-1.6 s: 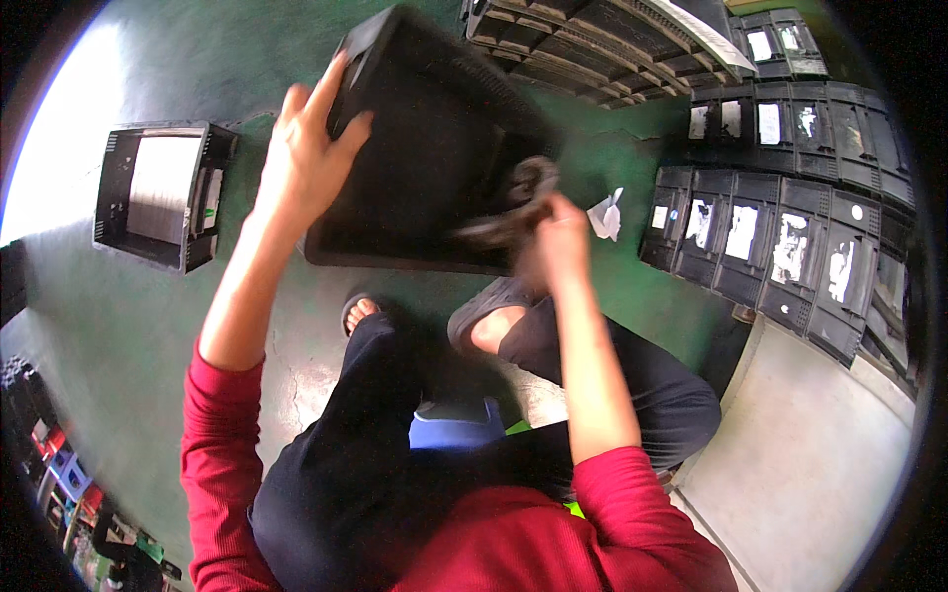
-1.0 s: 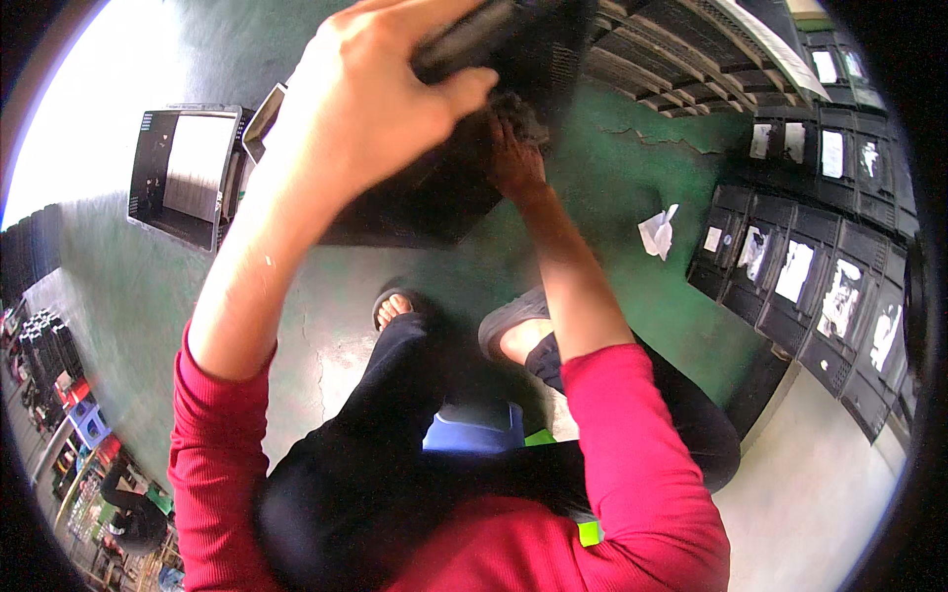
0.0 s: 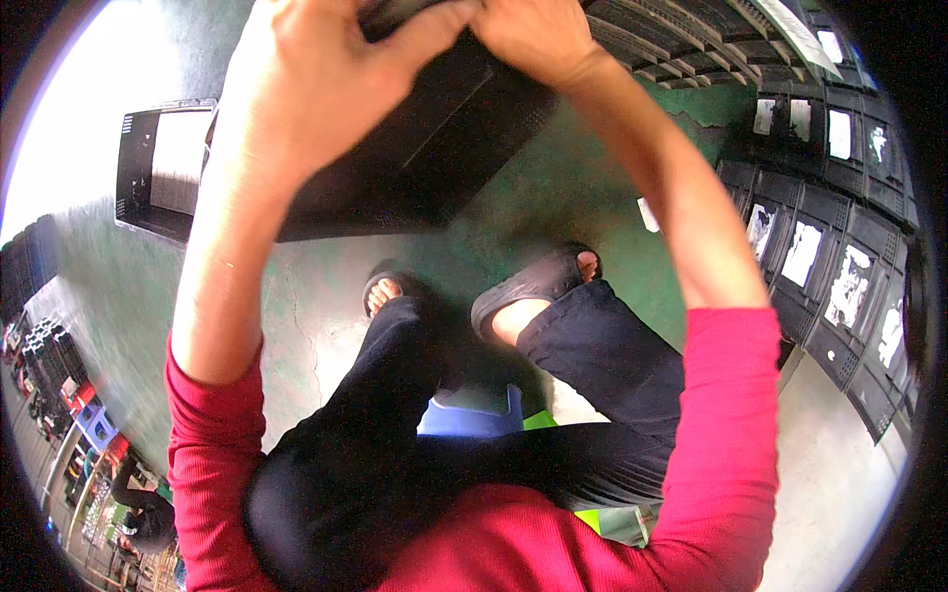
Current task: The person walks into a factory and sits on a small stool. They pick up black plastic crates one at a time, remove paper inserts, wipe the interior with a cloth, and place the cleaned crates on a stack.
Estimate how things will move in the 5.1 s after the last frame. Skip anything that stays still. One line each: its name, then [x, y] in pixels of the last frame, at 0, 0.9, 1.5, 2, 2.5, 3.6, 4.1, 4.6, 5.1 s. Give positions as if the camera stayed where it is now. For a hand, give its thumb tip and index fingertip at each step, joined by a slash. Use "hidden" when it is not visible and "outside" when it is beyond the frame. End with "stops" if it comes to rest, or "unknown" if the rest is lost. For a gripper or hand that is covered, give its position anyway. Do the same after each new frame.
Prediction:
black plastic crate: [400, 126] [435, 131] [424, 119] [455, 188] [452, 188] [453, 181] [451, 177] [471, 192] [471, 192]
gray wiping cloth: hidden hidden [344, 184] [521, 205] [532, 179] [539, 233] [466, 175] [460, 221] [406, 208]
left hand: [451, 12]/outside outside [310, 70]/[293, 30] [345, 178]/[319, 147] [343, 181]/[325, 154] [363, 179]/[342, 149] [353, 165]/[342, 147] [444, 205]/[466, 172] [366, 218]/[382, 204]
right hand: [492, 19]/outside outside [364, 206]/[340, 193] [509, 217]/[513, 204] [525, 138]/[544, 124] [526, 207]/[543, 212] [398, 196]/[404, 189] [542, 58]/[518, 12] unknown

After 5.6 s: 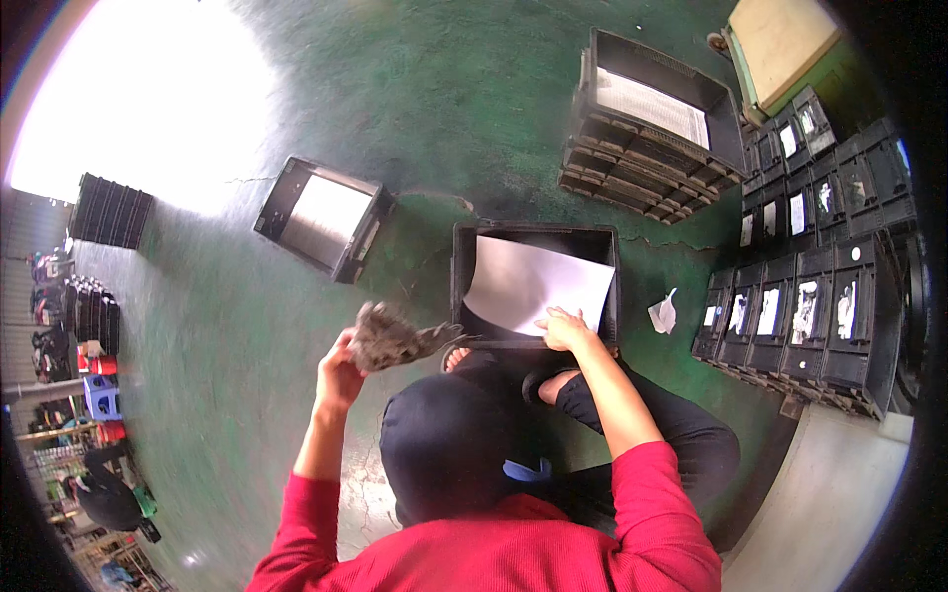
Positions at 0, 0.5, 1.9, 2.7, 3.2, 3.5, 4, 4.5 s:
black plastic crate: [536, 284] [536, 284] [305, 214] [294, 187] [286, 182] stops
gray wiping cloth: [393, 337] [349, 370] [370, 334] [349, 313] [324, 300] [317, 177] [475, 317] [481, 315]
large white paper sheet: [536, 289] [531, 288] [285, 179] stops
black plastic crate: [659, 111] [659, 111] [659, 111] [659, 111] [657, 76] [621, 109] [560, 283] [545, 279]
white printed paper label: hidden hidden [602, 77] [602, 77] [602, 77] [602, 77] [602, 77] [557, 268]
left hand: [349, 351]/[361, 331] [314, 385]/[325, 364] [362, 287]/[355, 284] [327, 259]/[314, 271] [322, 279]/[321, 277] [349, 160]/[337, 87] [540, 293]/[547, 279] [523, 276]/[521, 274]
right hand: [545, 334]/[538, 321] [530, 319]/[532, 276] [340, 224]/[350, 229] [403, 177]/[419, 139] [676, 105]/[676, 70] [757, 124]/[718, 57] [662, 171]/[657, 139] [566, 319]/[572, 302]

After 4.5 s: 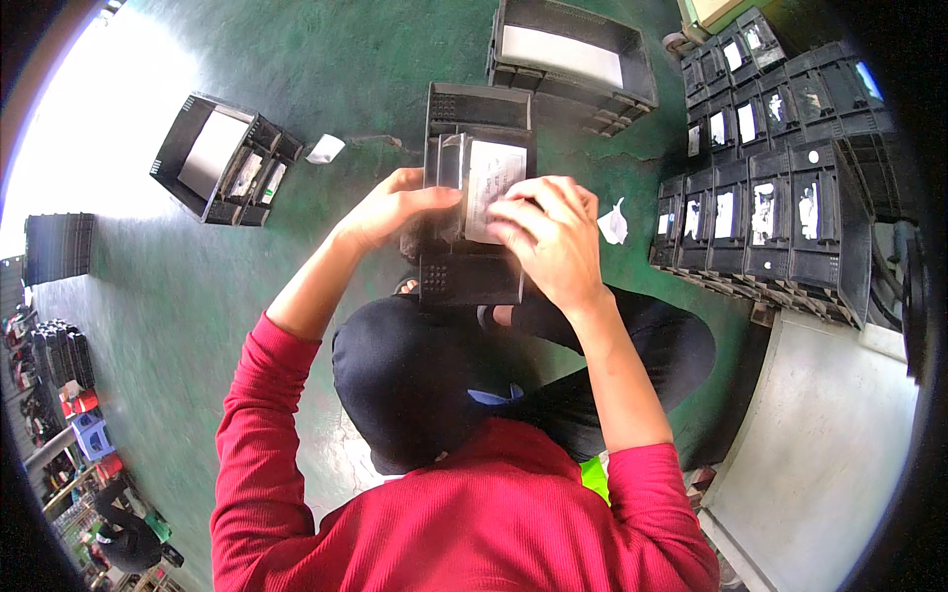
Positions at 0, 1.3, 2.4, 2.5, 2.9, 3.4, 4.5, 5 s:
gray wiping cloth: [413, 240] hidden hidden hidden hidden hidden [403, 188] [422, 231]
black plastic crate: [477, 195] [474, 205] [478, 208] [478, 207] [482, 203] [479, 207] [378, 181] [423, 202]
white printed paper label: [495, 189] [510, 189] [509, 197] [510, 195] [510, 199] [532, 183] [607, 237] [608, 237]
left hand: [449, 192]/[450, 192] [471, 204]/[474, 205] [473, 202]/[474, 206] [476, 191]/[477, 197] [481, 200]/[483, 188] [479, 198]/[482, 189] [428, 228]/[408, 212] [453, 284]/[448, 267]
right hand: [499, 226]/[501, 208] [491, 239]/[489, 231] [493, 242]/[500, 234] [492, 237]/[498, 231] [494, 242]/[496, 224] [552, 195]/[558, 192] [614, 242]/[610, 234] [613, 240]/[616, 234]

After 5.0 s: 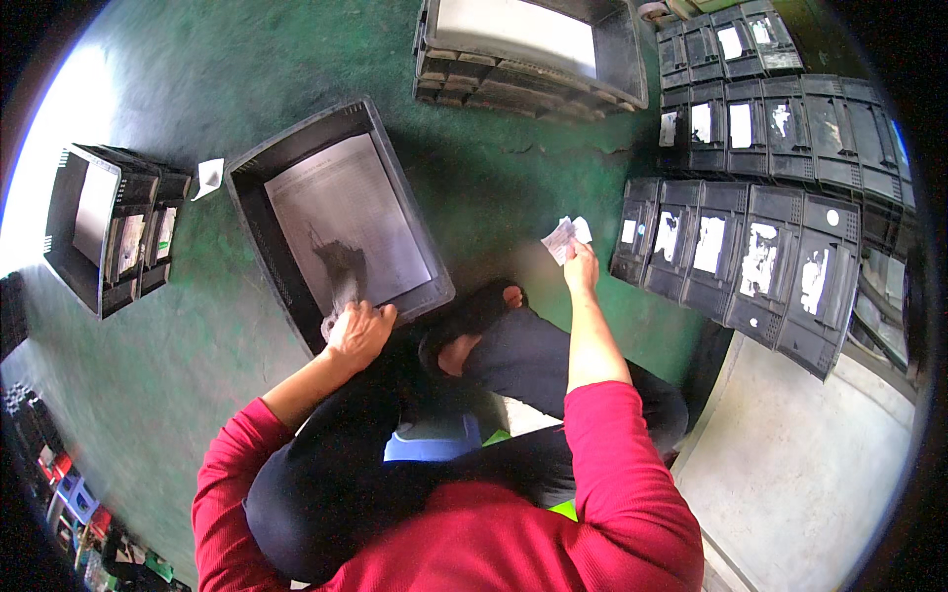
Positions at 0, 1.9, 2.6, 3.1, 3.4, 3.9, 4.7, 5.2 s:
gray wiping cloth: [342, 277] [335, 272] [385, 270] [282, 276] stops
black plastic crate: [341, 229] [341, 228] [341, 228] [340, 219] [288, 225] [252, 284] [258, 328] [304, 281]
small white paper scrap: [209, 178] [573, 232] [541, 171] stops
white paper label: hidden hidden hidden hidden hidden [283, 247] [280, 339] [573, 210]
left hand: [388, 333]/[380, 315] [362, 297]/[377, 260] [364, 282]/[370, 263] [415, 200]/[374, 143] [334, 274]/[348, 208] [274, 288]/[265, 261] [240, 361]/[234, 333] [357, 294]/[334, 261]
right hand: [570, 245]/[572, 237] [584, 231]/[589, 228] [551, 254]/[571, 240] [557, 235]/[559, 228] [486, 195]/[482, 188] [297, 361]/[290, 326] [261, 303]/[255, 298] [599, 196]/[602, 183]

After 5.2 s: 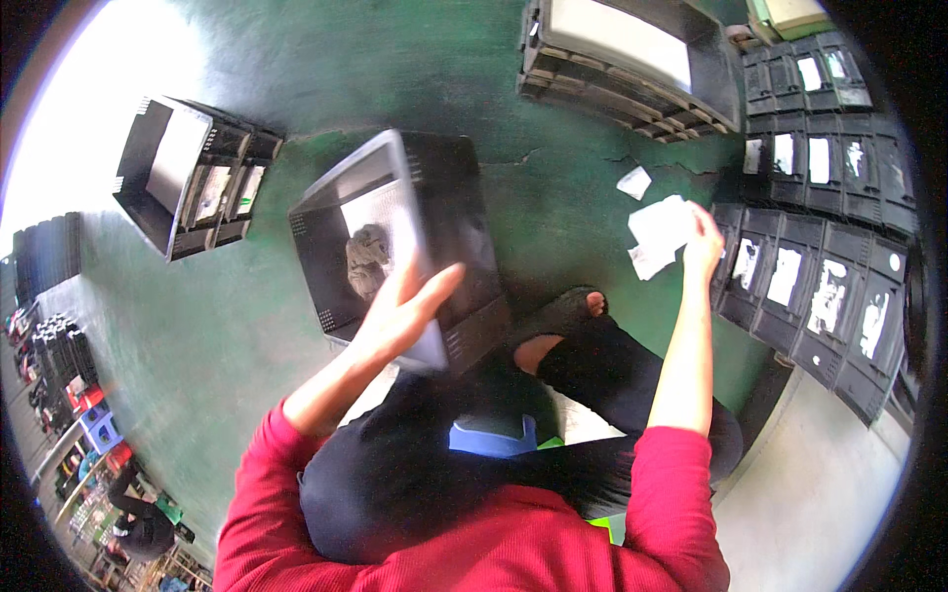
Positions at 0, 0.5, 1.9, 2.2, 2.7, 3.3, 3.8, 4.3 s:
gray wiping cloth: [369, 262] [369, 262] [235, 320] [194, 324] [173, 418] [170, 411] [430, 318] [453, 182]
black plastic crate: [400, 252] [436, 232] [432, 228] [424, 256] [477, 222] [472, 205] [488, 194] [481, 182]
large white paper sheet: [376, 225] [432, 223] [661, 57] stops
white paper label: [662, 225] [649, 259] stops
left hand: [456, 272]/[432, 237] [474, 224]/[472, 204] [195, 297]/[215, 270] [165, 336]/[167, 306] [133, 350]/[144, 332] [106, 336]/[124, 321] [302, 147]/[347, 186] [387, 180]/[366, 154]
right hand: [687, 214]/[692, 201] [501, 164]/[495, 153] [494, 297]/[488, 268] [500, 229]/[518, 229] [568, 228]/[542, 238] [532, 238]/[547, 205] [523, 264]/[525, 252] [457, 212]/[453, 174]

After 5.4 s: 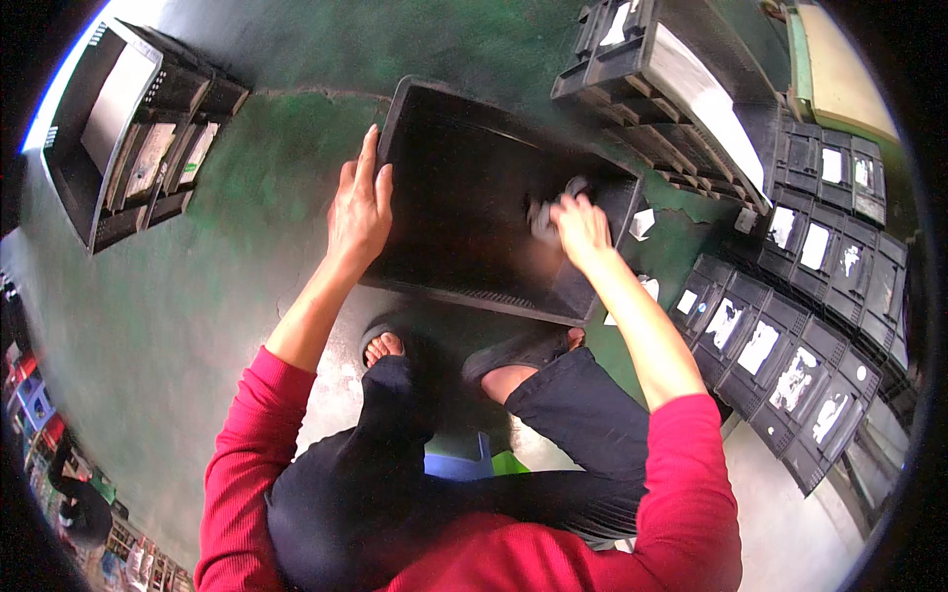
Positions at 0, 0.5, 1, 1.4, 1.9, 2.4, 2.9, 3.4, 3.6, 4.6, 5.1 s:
gray wiping cloth: [555, 212] [414, 223] [421, 222] [511, 155] [545, 260] [547, 291] [396, 248] [525, 289] [422, 231] [429, 248] [560, 167]
black plastic crate: [501, 200] [489, 192] [499, 188] [503, 194] [504, 193] [506, 202] [515, 212] stops
left hand: [386, 169]/[370, 127] [387, 171]/[373, 127] [387, 167]/[371, 127] [386, 167]/[372, 126] [388, 164]/[372, 124] [403, 162]/[395, 121] [412, 157]/[406, 118] [416, 155]/[410, 118] [407, 159]/[412, 123] [411, 181]/[403, 142] [416, 180]/[403, 140]
right hand: [561, 220]/[560, 216] [410, 219]/[394, 205] [414, 216]/[400, 198] [529, 174]/[529, 161] [537, 259]/[551, 263] [539, 298]/[542, 296] [380, 260]/[383, 249] [509, 294]/[515, 296] [425, 223]/[425, 229] [419, 234]/[419, 233] [580, 187]/[562, 166]

